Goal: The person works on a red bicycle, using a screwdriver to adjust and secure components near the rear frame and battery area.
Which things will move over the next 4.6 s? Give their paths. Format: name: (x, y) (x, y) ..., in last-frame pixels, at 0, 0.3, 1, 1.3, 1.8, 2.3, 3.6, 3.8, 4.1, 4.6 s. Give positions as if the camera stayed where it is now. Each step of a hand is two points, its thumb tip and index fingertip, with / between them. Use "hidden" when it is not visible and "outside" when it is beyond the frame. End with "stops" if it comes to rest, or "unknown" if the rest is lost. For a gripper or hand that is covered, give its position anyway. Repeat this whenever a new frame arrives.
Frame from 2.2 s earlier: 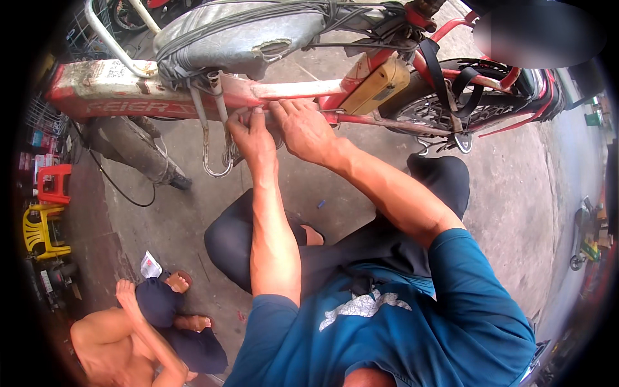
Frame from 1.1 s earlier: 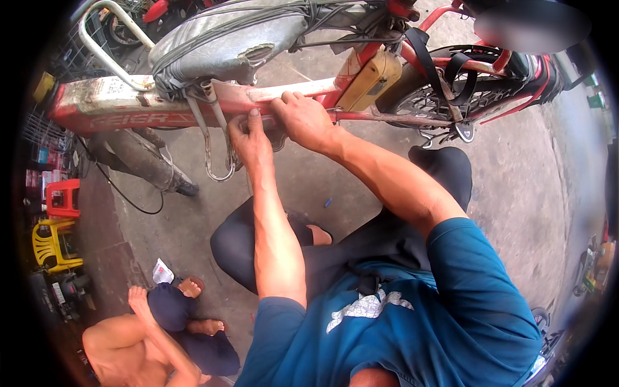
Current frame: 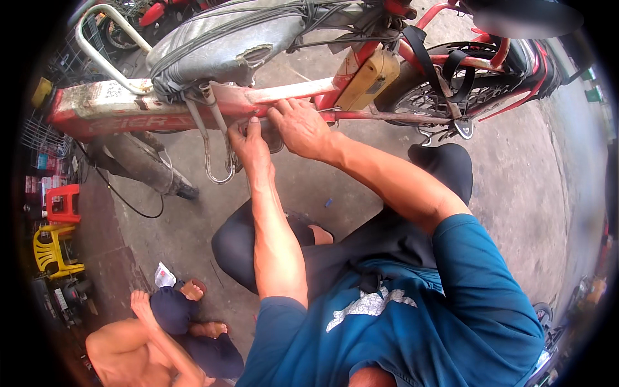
screwdriver with red and black handle: (274, 123) (273, 119) (272, 120) (274, 124) (290, 116) (286, 121) (293, 126) (287, 120) (295, 126) (293, 124)
left hand: (253, 119)/(247, 119) (255, 114)/(249, 118) (253, 117)/(248, 115) (256, 120)/(251, 120) (256, 115)/(251, 115) (259, 128)/(254, 123) (272, 130)/(268, 123) (270, 132)/(272, 115) (275, 129)/(272, 133) (278, 129)/(276, 131)
right hand: (282, 124)/(278, 113) (285, 121)/(282, 109) (282, 125)/(277, 115) (281, 127)/(278, 117) (325, 125)/(337, 115) (340, 116)/(356, 103) stops

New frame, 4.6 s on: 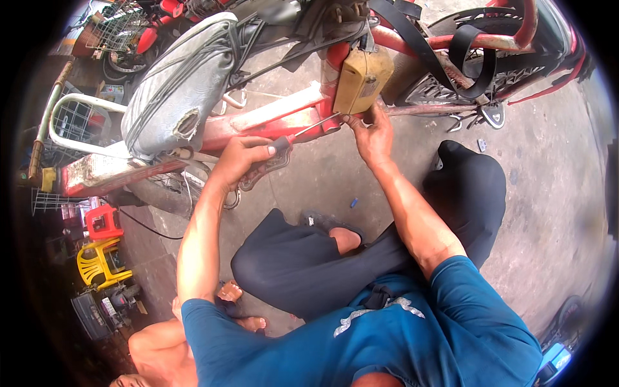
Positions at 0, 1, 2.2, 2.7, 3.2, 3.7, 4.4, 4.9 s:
screwdriver with red and black handle: (290, 139) (349, 198) (540, 233) (583, 273) (578, 315) (532, 368) outside (522, 377)
left hand: (274, 150)/(276, 148) (323, 220)/(323, 194) (540, 241)/(538, 209) (588, 275)/(590, 254) (580, 319)/(585, 303) (543, 362)/(536, 365) outside/(515, 384) (533, 375)/(532, 372)
right hand: (347, 117)/(363, 100) (456, 275)/(458, 270) outside outside outside outside (526, 339)/(518, 331) (475, 386)/(460, 383)

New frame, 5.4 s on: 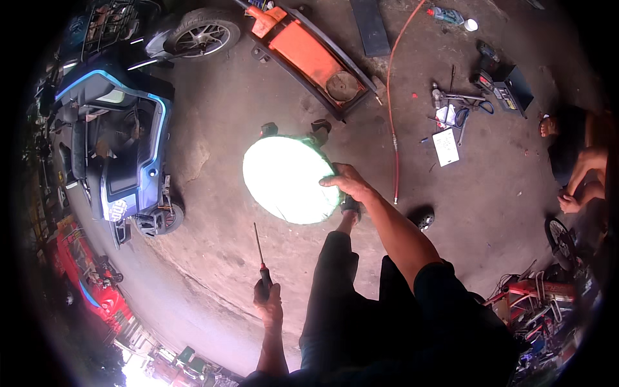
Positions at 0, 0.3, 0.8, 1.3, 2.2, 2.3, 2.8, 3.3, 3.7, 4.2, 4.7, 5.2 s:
screwdriver with red and black handle: (263, 266) (281, 270) (279, 230) (423, 206) (564, 306) (576, 304) hidden (556, 338) (553, 334) (550, 334) (555, 349) hidden
green-topped wheeled stool: (291, 179) (297, 153) (282, 159) stops
red electric bicycle with wire basket: (522, 295) (522, 295) (522, 295) (522, 295) (522, 295) (522, 295) (522, 295) (542, 309) (546, 314) (550, 324) (556, 332) (570, 328)
left hand: (277, 285)/(271, 282) (289, 288)/(285, 286) (281, 254)/(279, 247) (406, 227)/(405, 216) (563, 307)/(569, 300) (572, 308)/(578, 302) unknown
right hand: (324, 184)/(324, 173) (325, 161)/(329, 157) (453, 264)/(454, 268) (418, 328)/(409, 328) (563, 321)/(560, 310) (555, 327)/(552, 320) (561, 350)/(563, 336) (560, 337)/(559, 332) (556, 333)/(555, 328) (554, 332)/(552, 329) (558, 347)/(558, 342) unknown

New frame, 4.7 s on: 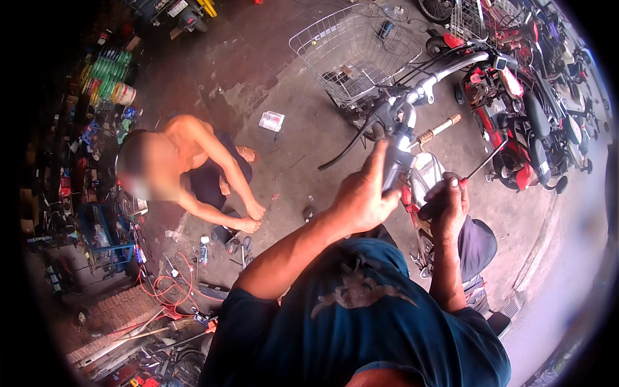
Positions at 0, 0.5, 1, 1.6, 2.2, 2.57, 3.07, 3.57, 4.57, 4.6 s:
screwdriver with red and black handle: (464, 181) (484, 193) (427, 162) (272, 55) (304, 41) (297, 38) (296, 42) (300, 39) (307, 41) (309, 43)
red electric bicycle with wire basket: (424, 189) (389, 187) (398, 160) (409, 178) (423, 168) (435, 157) (433, 151) (429, 148) (424, 129) (424, 129)
left hand: (398, 191)/(380, 138) (374, 246)/(384, 218) (392, 206)/(395, 178) (277, 82)/(275, 78) (308, 64)/(302, 61) (300, 60)/(291, 56) (298, 64)/(291, 59) (302, 62)/(295, 59) (292, 58)/(298, 58) (293, 59)/(299, 59)
right hand: (457, 179)/(447, 177) (473, 186)/(469, 185) (435, 185)/(446, 162) (461, 221)/(460, 217) (466, 221)/(471, 218) (449, 205)/(460, 206) (452, 209)/(460, 213) (456, 211)/(465, 212) (467, 213)/(477, 220) (446, 191)/(458, 196)

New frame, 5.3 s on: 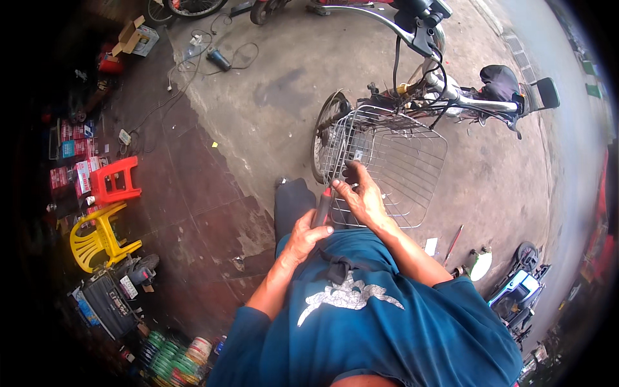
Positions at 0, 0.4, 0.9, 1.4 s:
screwdriver with red and black handle: (327, 193) (231, 178) (194, 135) (255, 67)
red electric bicycle with wire basket: (435, 102) (414, 96) stops
left hand: (328, 228)/(328, 216) (235, 209)/(233, 203) (183, 163)/(183, 155) (233, 88)/(236, 81)
right hand: (337, 183)/(351, 164) (353, 177)/(360, 165) (351, 176)/(366, 174) (324, 123)/(337, 124)

